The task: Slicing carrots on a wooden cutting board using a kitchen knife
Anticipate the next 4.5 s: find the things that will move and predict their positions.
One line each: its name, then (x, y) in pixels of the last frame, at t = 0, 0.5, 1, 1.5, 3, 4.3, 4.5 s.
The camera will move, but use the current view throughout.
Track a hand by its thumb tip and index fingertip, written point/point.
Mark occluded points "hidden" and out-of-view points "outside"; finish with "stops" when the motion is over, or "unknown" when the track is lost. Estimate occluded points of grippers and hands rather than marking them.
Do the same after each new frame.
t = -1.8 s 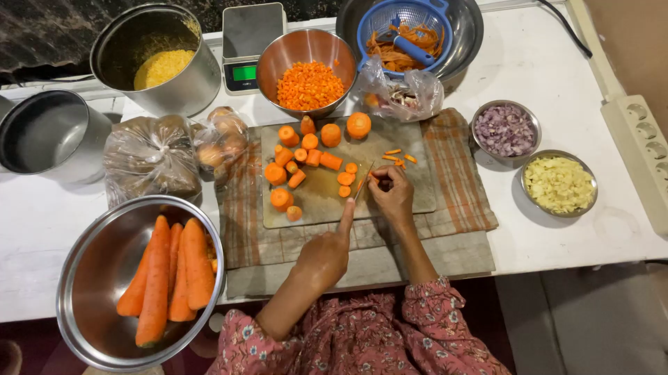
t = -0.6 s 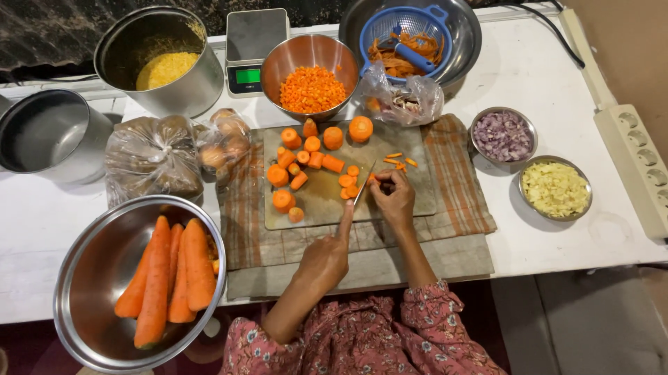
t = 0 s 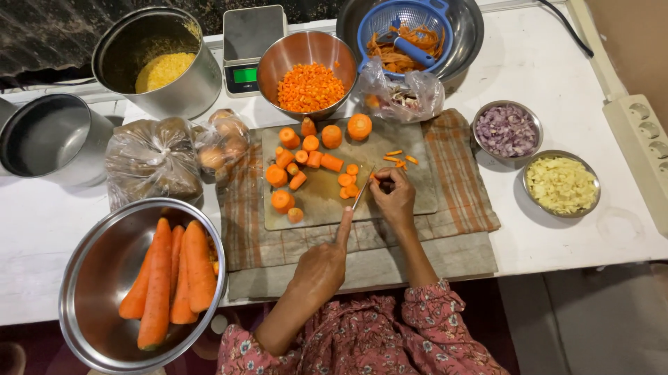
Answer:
kitchen knife: (357, 201) (365, 184) (352, 192) (357, 202) (360, 193) (369, 190) (369, 192)
left hand: (334, 264)/(348, 210) (349, 238)/(358, 189) (335, 246)/(344, 194) (336, 265)/(349, 211) (340, 253)/(351, 200) (350, 242)/(359, 198) (349, 243)/(358, 198)

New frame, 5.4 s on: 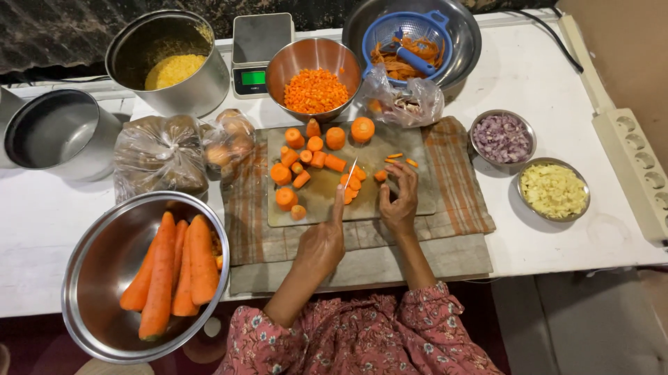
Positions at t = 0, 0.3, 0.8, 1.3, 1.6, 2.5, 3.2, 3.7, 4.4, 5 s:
kitchen knife: (345, 184) (347, 183) (346, 198) (347, 205) stops
small carrot piece: (380, 175) (380, 175) (380, 175) (380, 176) (368, 183) (370, 185) (368, 184) (368, 185) (372, 181) (373, 181)
left hand: (334, 240)/(339, 188) (329, 238)/(339, 192) (344, 230)/(340, 215) (343, 238)/(339, 228) (342, 242)/(341, 229) (341, 248)/(339, 233) (337, 255)/(339, 228) (333, 259)/(336, 233) (338, 263)/(342, 240) (336, 256)/(343, 238)
right hand: (384, 183)/(387, 168) (379, 188)/(383, 170) (369, 189)/(367, 176) (376, 183)/(390, 168) (366, 190)/(374, 179) (372, 186)/(375, 182) (372, 186)/(375, 183) (370, 188)/(373, 181) (374, 182)/(375, 176) (372, 179)/(379, 176)

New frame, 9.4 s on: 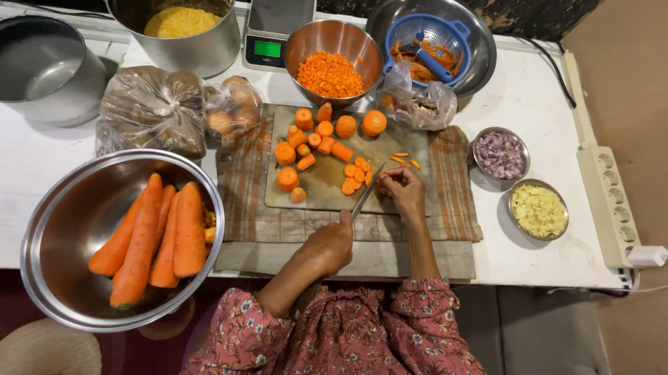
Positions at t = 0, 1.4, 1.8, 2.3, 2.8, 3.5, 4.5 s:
kitchen knife: (361, 200) (361, 199) (362, 200) (363, 200) (365, 197) (363, 203) (356, 212)
right hand: (380, 175)/(385, 173) (385, 175)/(388, 173) (384, 174)/(388, 172) (385, 174)/(388, 172) (384, 174)/(387, 172) (398, 183)/(397, 174) (394, 189)/(395, 183)

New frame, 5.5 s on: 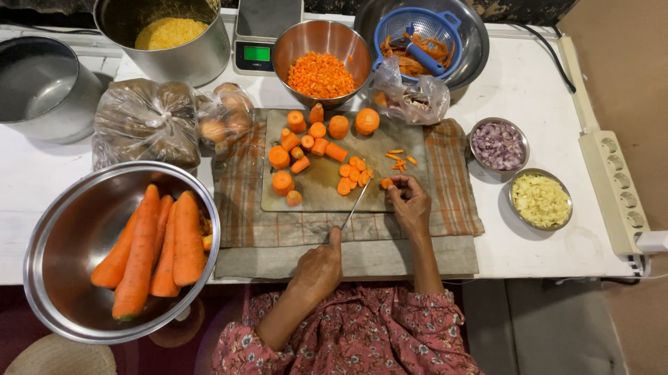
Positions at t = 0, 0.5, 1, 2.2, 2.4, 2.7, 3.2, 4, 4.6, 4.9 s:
kitchen knife: (351, 213) (351, 212) (350, 212) (361, 219) (362, 218) (362, 215) (362, 214) (364, 214) (367, 210) (368, 208)
left hand: (333, 261)/(333, 228) (334, 261)/(334, 227) (334, 262)/(332, 227) (350, 256)/(351, 244) (351, 255)/(352, 240) (351, 253)/(352, 237) (347, 254)/(349, 231) (345, 259)/(350, 241) (350, 253)/(353, 234) (351, 251)/(352, 230)

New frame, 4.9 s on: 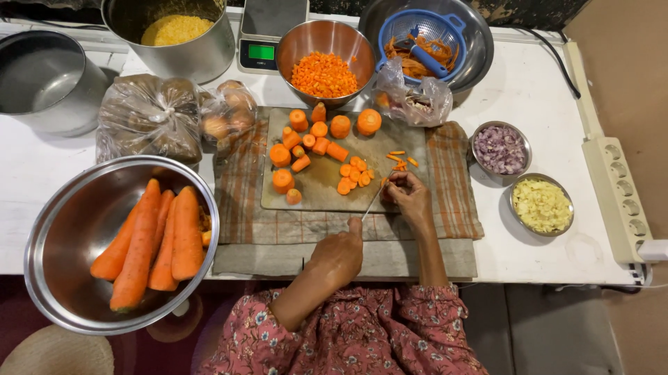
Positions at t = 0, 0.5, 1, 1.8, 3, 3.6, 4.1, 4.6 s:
kitchen knife: (368, 209) (367, 204) (369, 200) (371, 198) (376, 198) (371, 201) (372, 198) (375, 194)
left hand: (350, 252)/(352, 231) (352, 246)/(352, 230) (352, 240)/(355, 230) (355, 242)/(358, 229) (358, 235)/(360, 226) (353, 245)/(356, 233) (354, 240)/(358, 229) (356, 227)/(358, 220)
right hand: (388, 186)/(392, 177) (387, 181)/(392, 175) (390, 177)/(393, 173) (390, 176)/(392, 172) (394, 176)/(397, 171) (393, 173)/(396, 169) stops

